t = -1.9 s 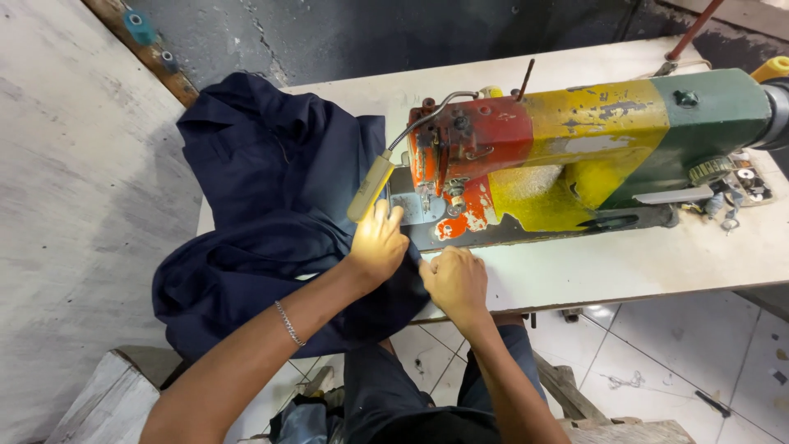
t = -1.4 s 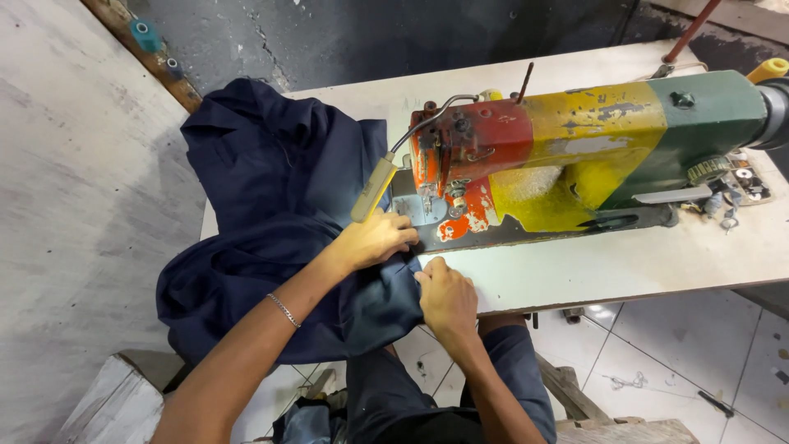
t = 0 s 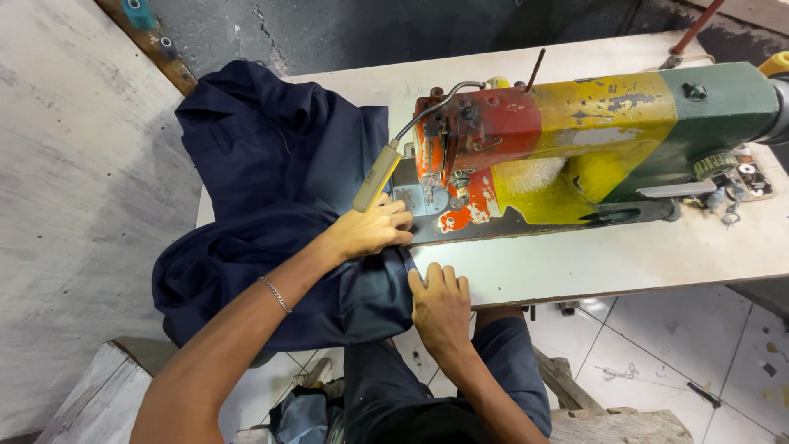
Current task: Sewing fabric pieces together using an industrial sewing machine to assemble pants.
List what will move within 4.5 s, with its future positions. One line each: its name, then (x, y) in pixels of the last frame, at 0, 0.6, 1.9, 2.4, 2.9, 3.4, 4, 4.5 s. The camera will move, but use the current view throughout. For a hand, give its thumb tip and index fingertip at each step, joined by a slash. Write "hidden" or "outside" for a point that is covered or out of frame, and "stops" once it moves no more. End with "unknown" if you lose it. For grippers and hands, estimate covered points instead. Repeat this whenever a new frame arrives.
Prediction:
navy blue pants: (284, 212) (284, 213) (318, 149) (321, 151) (315, 150) stops
left hand: (399, 234)/(397, 241) (397, 264)/(401, 245) (422, 198)/(428, 183) (426, 196)/(431, 180) (421, 202)/(427, 185) (422, 200)/(426, 184) (419, 193)/(424, 178) (418, 191)/(425, 176)
right hand: (421, 286)/(415, 278) (427, 293)/(420, 282) (417, 253)/(433, 224) (417, 255)/(432, 227) (415, 260)/(430, 228) (416, 263)/(431, 229) (415, 258)/(430, 223) (418, 262)/(428, 222)

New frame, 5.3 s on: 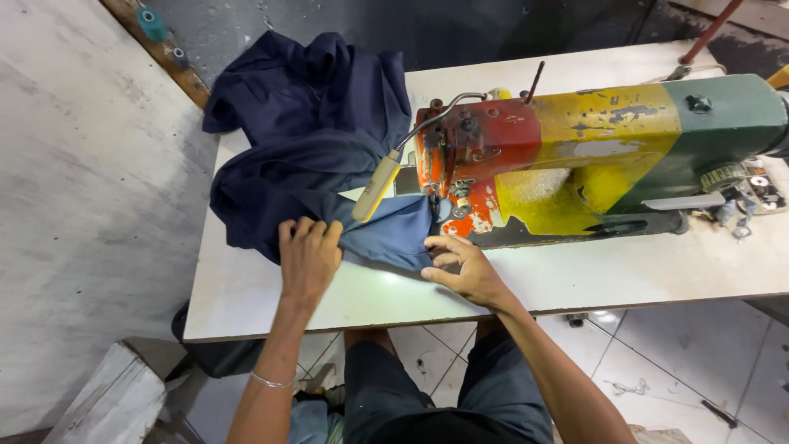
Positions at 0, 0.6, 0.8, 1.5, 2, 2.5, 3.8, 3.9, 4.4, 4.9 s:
black thread snips: (618, 227) (618, 227) (618, 227) (517, 259) (427, 250) (430, 253) (529, 233) stops
left hand: (337, 247)/(337, 242) (428, 263)/(430, 211) (431, 256)/(430, 216) (408, 260)/(399, 245) (415, 274)/(404, 264) (422, 276)/(414, 272) (395, 224)/(392, 216) (397, 222)/(395, 222) (398, 233)/(399, 216) (418, 264)/(412, 257)
right hand: (424, 276)/(426, 252) (430, 257)/(432, 229) (532, 231)/(534, 216) (494, 251)/(489, 248) (418, 255)/(421, 249) (422, 256)/(427, 254) (423, 233)/(423, 222) (425, 232)/(421, 227) (424, 240)/(425, 219) (426, 263)/(427, 261)

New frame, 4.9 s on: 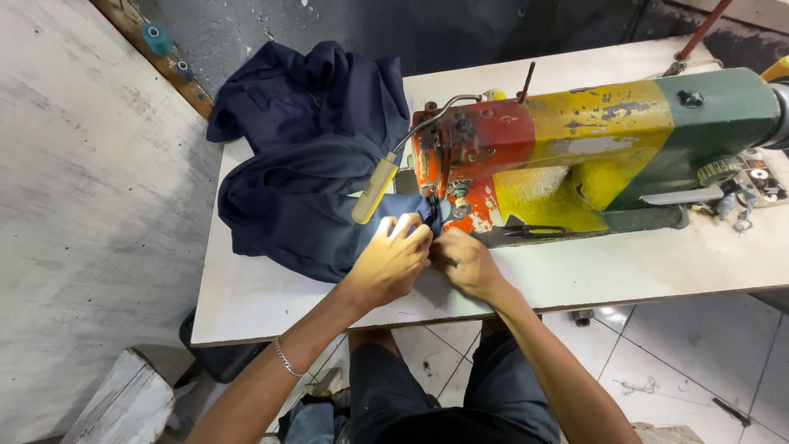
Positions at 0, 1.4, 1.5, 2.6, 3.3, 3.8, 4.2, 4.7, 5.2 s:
left hand: (425, 263)/(418, 256) (430, 276)/(419, 227) (430, 271)/(420, 221) (419, 205)/(422, 193) (406, 245)/(402, 235) (414, 248)/(426, 226) (422, 249)/(413, 254) (399, 273)/(411, 253) (399, 264)/(417, 247)
right hand: (433, 262)/(433, 260) (435, 271)/(436, 261) (435, 271)/(436, 263) (433, 247)/(430, 239) (431, 249)/(428, 233) (430, 249)/(430, 223) (423, 258)/(420, 243) (442, 276)/(439, 266) (438, 273)/(439, 263)

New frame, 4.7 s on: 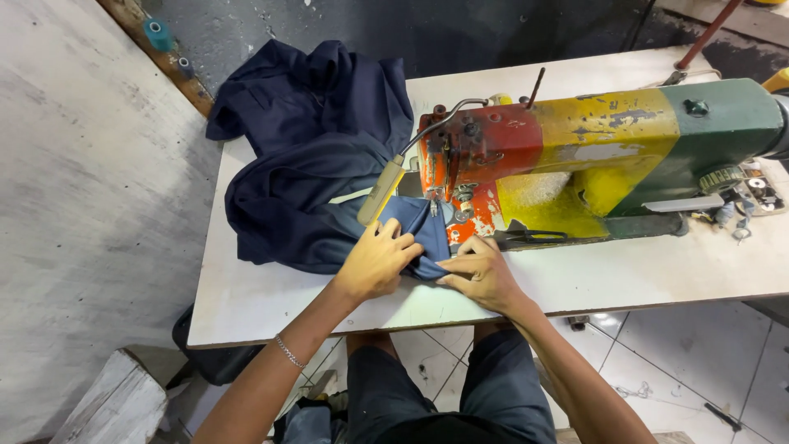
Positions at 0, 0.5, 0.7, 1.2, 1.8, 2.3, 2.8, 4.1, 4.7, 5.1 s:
left hand: (400, 273)/(413, 253) (400, 264)/(418, 247) (401, 240)/(417, 230) (449, 282)/(441, 268) (435, 303)/(433, 250) (436, 298)/(434, 245) (438, 271)/(431, 228) (433, 254)/(420, 222) (423, 252)/(405, 212) (436, 280)/(419, 250)
right hand: (443, 276)/(441, 267) (440, 273)/(440, 264) (437, 257)/(438, 246) (445, 245)/(434, 240) (442, 278)/(437, 274) (440, 279)/(438, 273) (438, 257)/(437, 249) (433, 248)/(437, 241) stops

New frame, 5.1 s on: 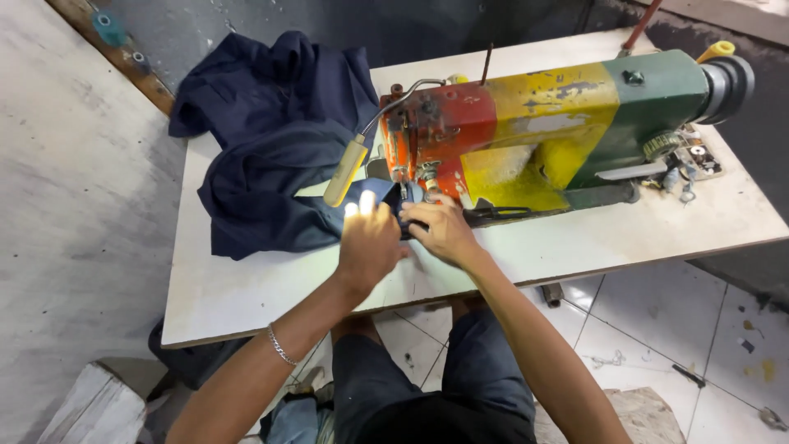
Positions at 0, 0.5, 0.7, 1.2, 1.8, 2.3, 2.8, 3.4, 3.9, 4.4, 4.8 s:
left hand: (408, 256)/(389, 228) (415, 277)/(398, 237) (409, 273)/(395, 231) (405, 261)/(391, 223) (430, 281)/(398, 248) (405, 266)/(399, 220) (407, 255)/(387, 220) (408, 263)/(400, 219) (410, 244)/(397, 208) (409, 251)/(404, 209) (409, 249)/(405, 209)
right hand: (406, 222)/(402, 218) (411, 261)/(411, 256) (406, 263)/(408, 256) (404, 253)/(404, 244) (412, 244)/(415, 242) (405, 255)/(408, 246) (402, 236)/(405, 230) (409, 245)/(409, 241) (404, 226)/(409, 223) (409, 221)/(410, 220) (442, 198)/(444, 199)

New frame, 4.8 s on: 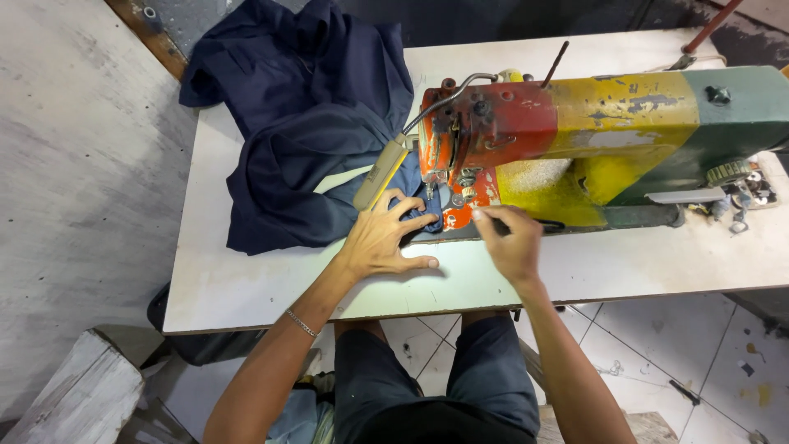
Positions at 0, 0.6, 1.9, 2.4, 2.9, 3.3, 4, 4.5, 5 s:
navy blue pants: (308, 127) (308, 128) (305, 124) (312, 121) (310, 128) (304, 143) stops
black thread snips: (542, 224) (542, 224) (542, 224) (542, 224) (542, 224) (524, 234) (457, 258) (479, 248) (455, 260)
left hand: (438, 265)/(435, 219) (439, 256)/(435, 213) (429, 259)/(434, 211) (428, 258)/(433, 213) (432, 275)/(432, 225) (420, 268)/(419, 240) (420, 276)/(423, 251) (426, 267)/(434, 252) (420, 257)/(424, 259)
right hand: (475, 211)/(477, 212) (637, 212)/(666, 202) (668, 182)/(674, 184) (738, 110)/(734, 111) (749, 211)/(744, 203) (508, 235)/(520, 227) (444, 260)/(453, 251) (459, 236)/(460, 237) (440, 261)/(448, 252)

